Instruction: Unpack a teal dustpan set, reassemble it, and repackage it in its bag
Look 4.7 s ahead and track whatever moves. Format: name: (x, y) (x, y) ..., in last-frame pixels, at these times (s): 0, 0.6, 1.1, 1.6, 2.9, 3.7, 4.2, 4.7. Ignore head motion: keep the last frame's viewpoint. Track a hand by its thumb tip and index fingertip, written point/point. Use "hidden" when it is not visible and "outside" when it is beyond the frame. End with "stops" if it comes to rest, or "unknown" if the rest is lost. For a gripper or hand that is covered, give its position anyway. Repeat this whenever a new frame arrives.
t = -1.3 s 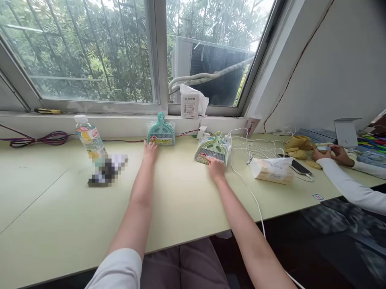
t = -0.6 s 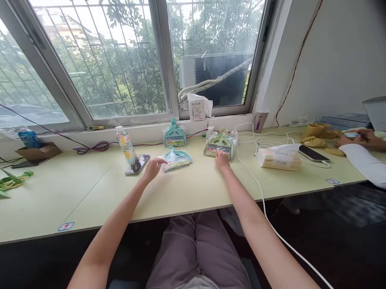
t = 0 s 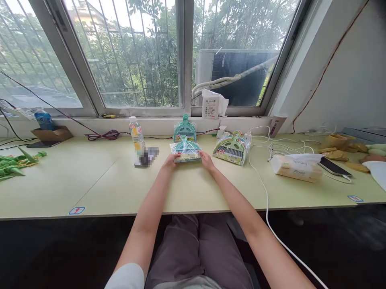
teal dustpan: (186, 150) (189, 150) (193, 146) (195, 149) (199, 149) (193, 157) (202, 152) (203, 149)
teal hand brush: (186, 149) (189, 149) (193, 146) (196, 148) (200, 149) (195, 157) (202, 152) (203, 149)
clear plastic bag: (185, 151) (189, 150) (192, 147) (193, 149) (193, 148) (185, 154) (174, 151) (162, 158)
colorful paper label card: (188, 157) (192, 158) (203, 154) (204, 153) (211, 150) (204, 153) (212, 149) (214, 149)
left hand: (182, 154)/(180, 152) (186, 151)/(183, 148) (190, 156)/(188, 144) (191, 149)/(196, 154) (188, 147)/(196, 155) (179, 142)/(177, 143) (160, 146)/(165, 147) (170, 144)/(165, 138)
right hand: (200, 151)/(198, 150) (198, 154)/(197, 162) (204, 152)/(209, 148) (204, 151)/(206, 149) (206, 149)/(210, 145) (201, 155)/(203, 149) (208, 150)/(211, 146) (211, 148)/(214, 146)

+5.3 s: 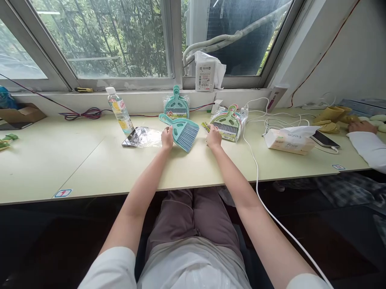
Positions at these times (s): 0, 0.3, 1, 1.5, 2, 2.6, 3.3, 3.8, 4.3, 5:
teal dustpan: (182, 132) (187, 133) (202, 145) (183, 142) (186, 153) (186, 150) (195, 147) stops
teal hand brush: (183, 132) (186, 133) (195, 144) (219, 133) (199, 145) (201, 145) (194, 153) (196, 147) (195, 151) (195, 151)
colorful paper label card: (207, 128) (210, 132) (220, 149) stops
left hand: (171, 126)/(173, 132) (175, 125)/(179, 130) (190, 130)/(194, 133) (178, 133)/(181, 138) (186, 138)/(188, 137) (181, 135)/(182, 134) (174, 139)/(172, 129) (183, 131)/(180, 121) (187, 136)/(187, 124) (191, 141)/(193, 131)
right hand: (211, 135)/(207, 126) (203, 128)/(200, 121) (198, 127)/(198, 136) (197, 127)/(198, 135) (186, 141)/(193, 147) (187, 144)/(195, 146) (184, 142)/(191, 150) (200, 133)/(201, 137) (179, 140)/(180, 143) (184, 140)/(186, 145)

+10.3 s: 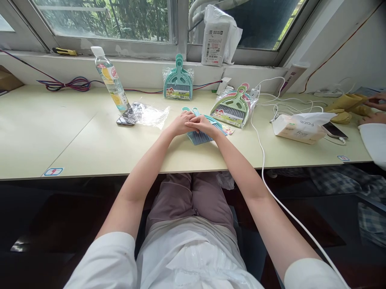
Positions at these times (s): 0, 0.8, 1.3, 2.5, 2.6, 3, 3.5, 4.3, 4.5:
teal dustpan: (204, 127) (204, 127) (204, 127) (204, 127) (204, 127) (204, 127) (198, 127) (172, 127) (172, 127)
left hand: (198, 129)/(197, 127) (198, 127)/(198, 125) (199, 126)/(198, 125) (198, 125)/(198, 124) (199, 126)/(198, 125) (200, 125)/(203, 112) (187, 120)/(186, 116) (167, 118)/(169, 116) (166, 114)/(168, 114)
right hand: (185, 123)/(193, 130) (186, 120)/(195, 128) (188, 119)/(197, 127) (188, 120)/(195, 128) (187, 120)/(195, 128) (190, 120)/(196, 127) (199, 118)/(202, 120) (206, 116)/(204, 115) (206, 117)/(203, 118)

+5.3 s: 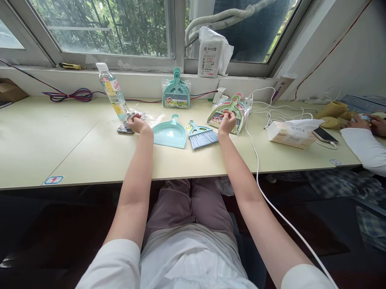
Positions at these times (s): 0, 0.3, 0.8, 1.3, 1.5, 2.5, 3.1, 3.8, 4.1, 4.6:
teal dustpan: (170, 134) (170, 134) (170, 134) (175, 134) (176, 134) (193, 137) (191, 136) (198, 136) stops
left hand: (146, 117)/(146, 112) (141, 119)/(138, 115) (164, 118)/(164, 115) (167, 123)/(168, 124) (167, 123)/(167, 123) (182, 128)/(183, 131) (182, 127)/(181, 130) (179, 128)/(185, 123) (180, 127)/(186, 128) (179, 129)/(183, 129)
right hand: (227, 112)/(222, 111) (229, 111)/(221, 111) (194, 125)/(199, 127) (198, 131)/(202, 131) (198, 133)/(202, 132) (190, 129)/(192, 130) (190, 132)/(196, 133) (192, 129)/(193, 130) stops

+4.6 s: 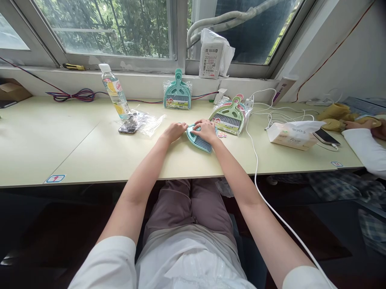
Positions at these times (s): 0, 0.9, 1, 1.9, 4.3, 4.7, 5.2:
teal dustpan: (198, 136) (198, 137) (199, 137) (179, 113) (180, 119) (184, 120) (187, 119)
teal hand brush: (200, 138) (200, 139) (200, 139) (179, 114) (179, 121) (184, 119) (187, 119)
colorful paper label card: (221, 135) (221, 135) (221, 135) (221, 135) (188, 150) (186, 128) (190, 129)
left hand: (180, 129)/(184, 130) (179, 129)/(184, 130) (180, 128)/(185, 129) (175, 117)/(166, 111) (171, 115)/(170, 117) (180, 121)/(178, 119) (186, 128)/(182, 120)
right hand: (192, 131)/(193, 132) (192, 131)/(193, 132) (191, 131)/(193, 131) (197, 123)/(198, 120) (189, 139)/(190, 138) (194, 119)/(198, 122) (200, 121)/(202, 123)

